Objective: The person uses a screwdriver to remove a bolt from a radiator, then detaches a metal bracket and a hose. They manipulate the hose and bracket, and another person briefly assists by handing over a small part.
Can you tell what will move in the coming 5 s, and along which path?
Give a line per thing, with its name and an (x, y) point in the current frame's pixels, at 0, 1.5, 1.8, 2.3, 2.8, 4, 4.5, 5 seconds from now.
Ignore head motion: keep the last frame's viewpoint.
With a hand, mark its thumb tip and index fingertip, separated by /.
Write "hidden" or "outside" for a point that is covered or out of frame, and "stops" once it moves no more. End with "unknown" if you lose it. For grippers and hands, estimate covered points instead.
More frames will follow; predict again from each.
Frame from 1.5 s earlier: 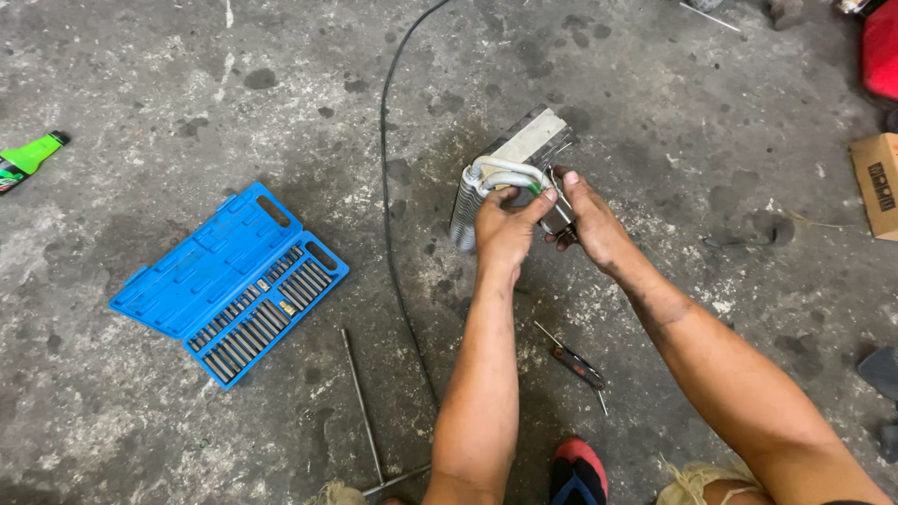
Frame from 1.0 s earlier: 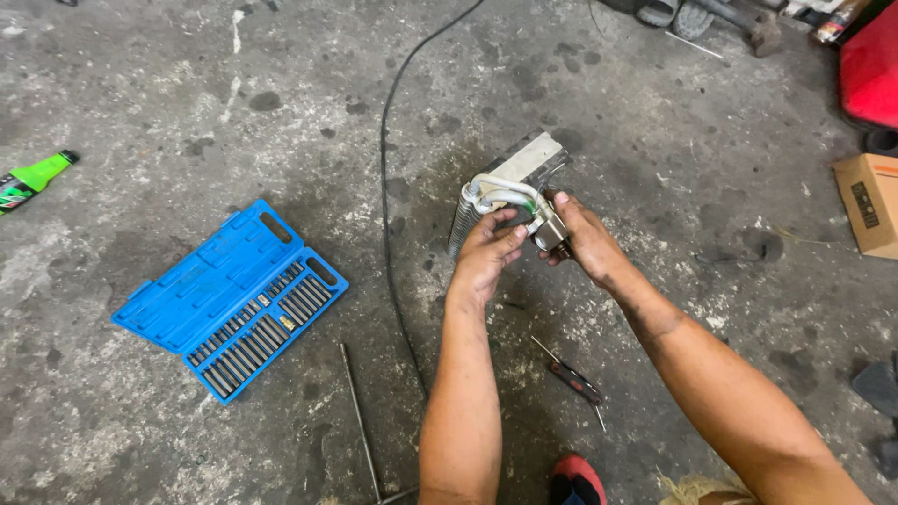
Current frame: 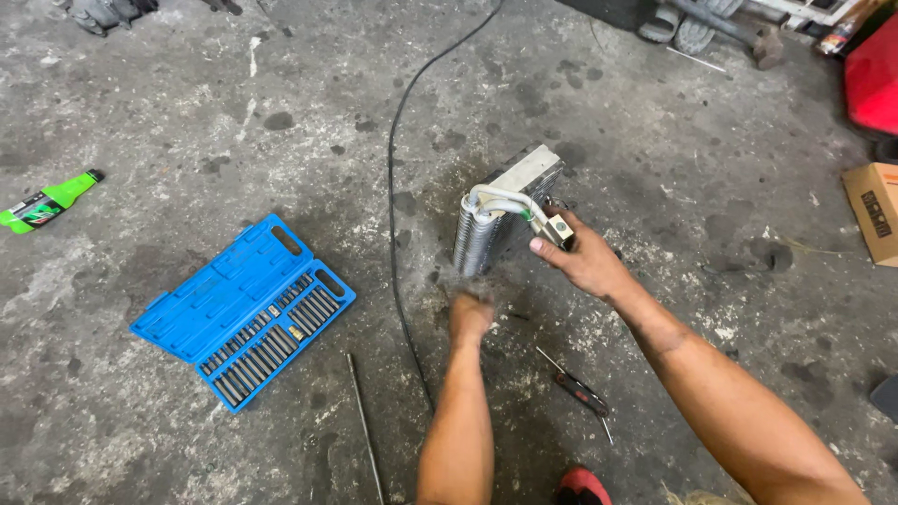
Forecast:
finned aluminium radiator core with pipes: (505, 203) (488, 246) (479, 262) (476, 256) (477, 254) (479, 259) stops
left hand: (490, 293)/(480, 297) (521, 244)/(510, 234) (532, 256)/(526, 245) (535, 261)/(534, 250) (536, 260)/(538, 241) (541, 263)/(539, 251) (542, 268)/(531, 255) (528, 273)/(508, 265)
right hand: (536, 244)/(545, 209) (552, 267)/(543, 232) (555, 274)/(550, 241) (557, 279)/(554, 251) (559, 274)/(558, 247) (557, 278)/(554, 254) stops

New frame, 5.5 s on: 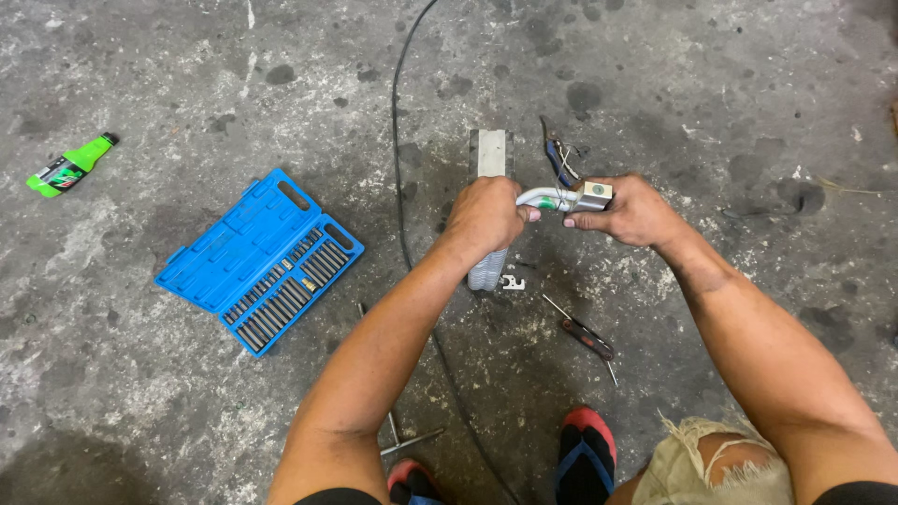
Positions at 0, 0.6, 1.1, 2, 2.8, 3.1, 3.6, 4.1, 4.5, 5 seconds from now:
finned aluminium radiator core with pipes: (490, 206) (492, 208) (490, 208) (491, 196) (484, 191) stops
left hand: (540, 217)/(522, 213) (542, 217)/(525, 212) (542, 217)/(526, 213) (553, 209)/(537, 206) (556, 213)/(538, 212) (557, 215)/(539, 217) (549, 200)/(532, 202) stops
right hand: (569, 227)/(574, 209) (572, 227)/(577, 211) (576, 227)/(574, 206) (576, 196)/(563, 208) (595, 216)/(563, 208) (595, 216)/(564, 208) (635, 175)/(594, 168) (618, 193)/(592, 180) (635, 174)/(575, 188) (618, 174)/(575, 185)

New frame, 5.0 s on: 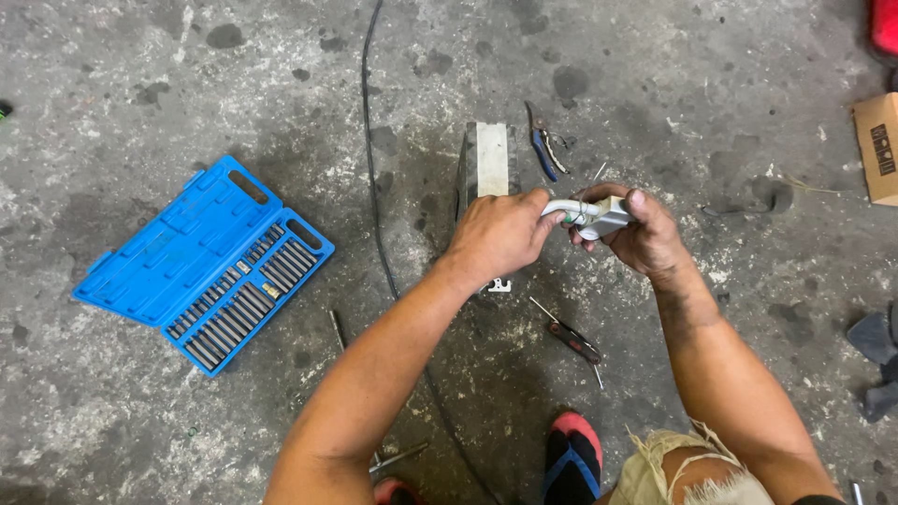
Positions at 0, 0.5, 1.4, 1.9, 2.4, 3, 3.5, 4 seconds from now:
finned aluminium radiator core with pipes: (487, 196) (493, 210) (497, 245) (489, 235) (484, 219) (487, 220) (490, 214) (484, 213)
left hand: (559, 215)/(539, 214) (557, 212)/(534, 209) (557, 258)/(546, 233) (561, 265)/(561, 235) (609, 258)/(597, 225) (607, 248)/(600, 228) (602, 250)/(598, 216) (600, 243)/(596, 212)
right hand: (638, 193)/(583, 197) (629, 188)/(584, 198) (766, 81)/(682, 118) (645, 204)/(599, 215) (648, 182)/(609, 205) (627, 203)/(615, 209) (621, 204)/(625, 212) (620, 191)/(628, 207)

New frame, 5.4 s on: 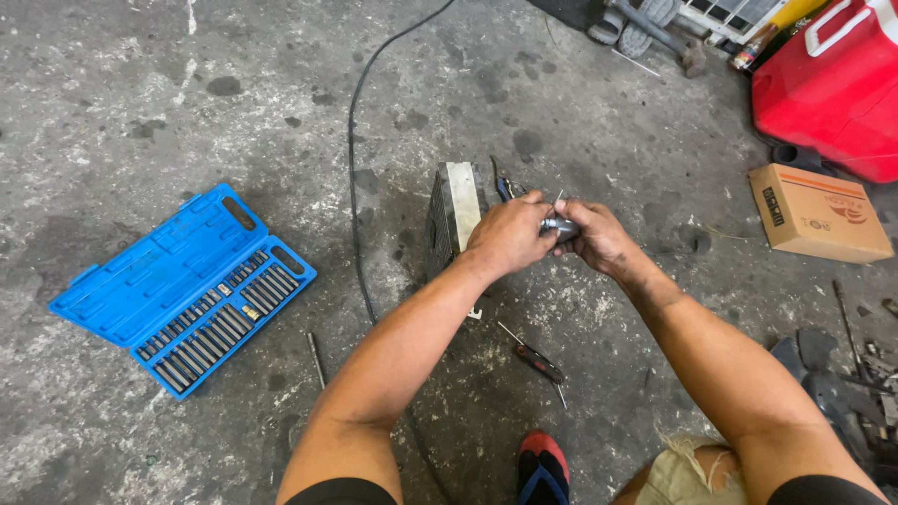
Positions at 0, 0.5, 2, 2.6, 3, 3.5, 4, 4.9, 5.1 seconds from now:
finned aluminium radiator core with pipes: (455, 222) (455, 221) (453, 219) (446, 229) (444, 227) (468, 220) (424, 220) stops
left hand: (553, 237)/(547, 222) (553, 237)/(546, 221) (542, 240)/(540, 222) (462, 208)/(467, 188) (432, 201)/(435, 172) (423, 146)/(418, 151) (381, 207)/(428, 192) (377, 202)/(434, 191) (379, 202)/(436, 193)
right hand: (563, 202)/(549, 214) (562, 200)/(555, 208) (561, 204)/(538, 222) (493, 254)/(487, 213) (465, 238)/(465, 197) (489, 208)/(494, 179) (452, 241)/(468, 211) (460, 262)/(454, 211) (463, 261)/(456, 210)

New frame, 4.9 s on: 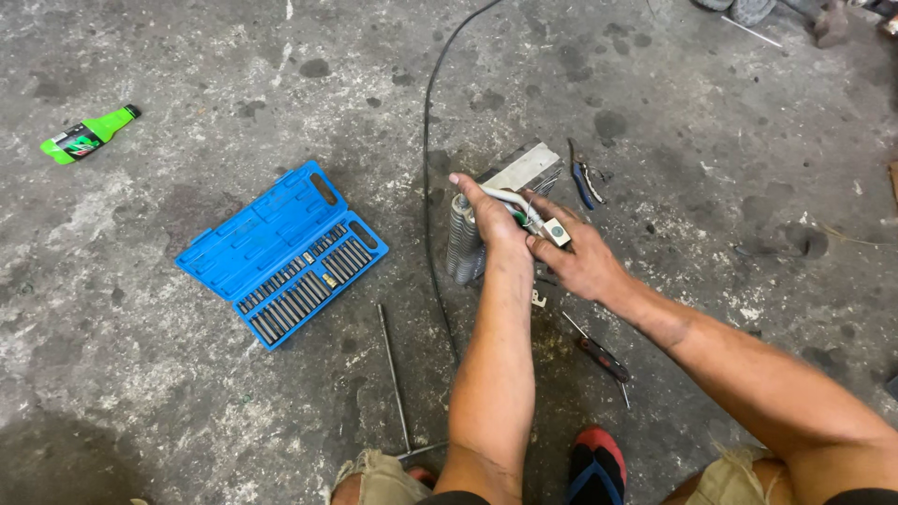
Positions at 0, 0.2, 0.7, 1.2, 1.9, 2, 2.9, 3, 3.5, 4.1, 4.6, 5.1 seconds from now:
finned aluminium radiator core with pipes: (497, 201) (497, 200) (494, 204) (494, 205) (497, 205) (496, 207) (519, 215) (517, 213) (504, 208) (502, 202) (509, 201) (492, 231)
left hand: (453, 180)/(510, 170) (455, 179)/(512, 172) (456, 183)/(509, 176) (454, 188)/(504, 187) (464, 183)/(516, 189) (462, 187)/(512, 189) (530, 205)/(531, 212) (529, 208)/(532, 214) (513, 192)/(525, 201) (581, 200)/(565, 146) (608, 198)/(597, 184) (605, 208)/(572, 194)
right hand: (531, 244)/(529, 192) (534, 243)/(532, 191) (536, 248)/(534, 197) (550, 216)/(551, 213) (545, 232)/(538, 247) (544, 231)/(540, 251) (561, 287)/(547, 278) (564, 287)/(551, 279) (561, 256)/(549, 262) (622, 152)/(592, 177) (661, 153)/(622, 168) (604, 145)/(584, 159)

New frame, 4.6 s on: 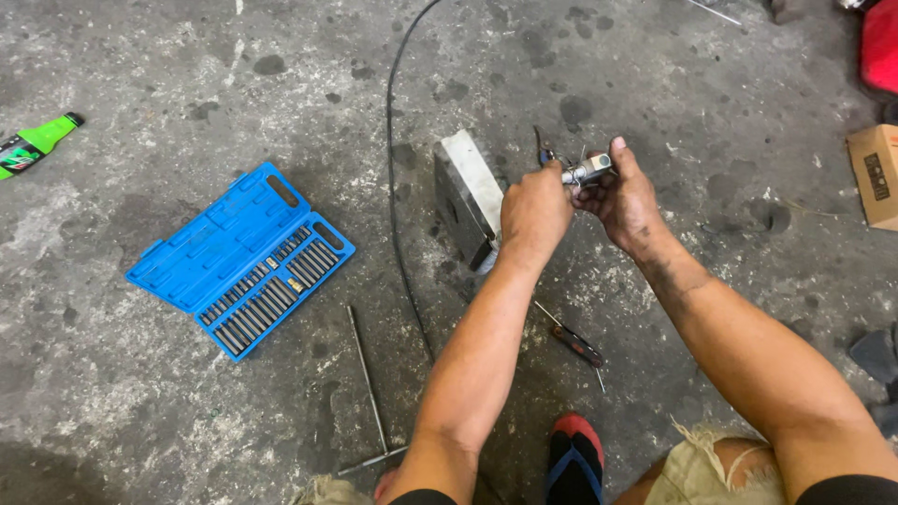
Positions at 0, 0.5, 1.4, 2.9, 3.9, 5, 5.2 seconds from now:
finned aluminium radiator core with pipes: (473, 199) (455, 232) (444, 250) (434, 196) (445, 193) (427, 189) (426, 190)
left hand: (569, 191)/(558, 177) (564, 201)/(532, 189) (544, 196)/(522, 189) (502, 234)/(479, 183) (477, 202)/(469, 188) (503, 189)/(476, 193) (504, 197)/(479, 204)
right hand: (620, 142)/(585, 159) (559, 138)/(543, 152) (536, 150)/(530, 138) (509, 109)/(515, 113) (519, 91)/(513, 110) (513, 87)/(507, 101) (511, 89)/(511, 106)

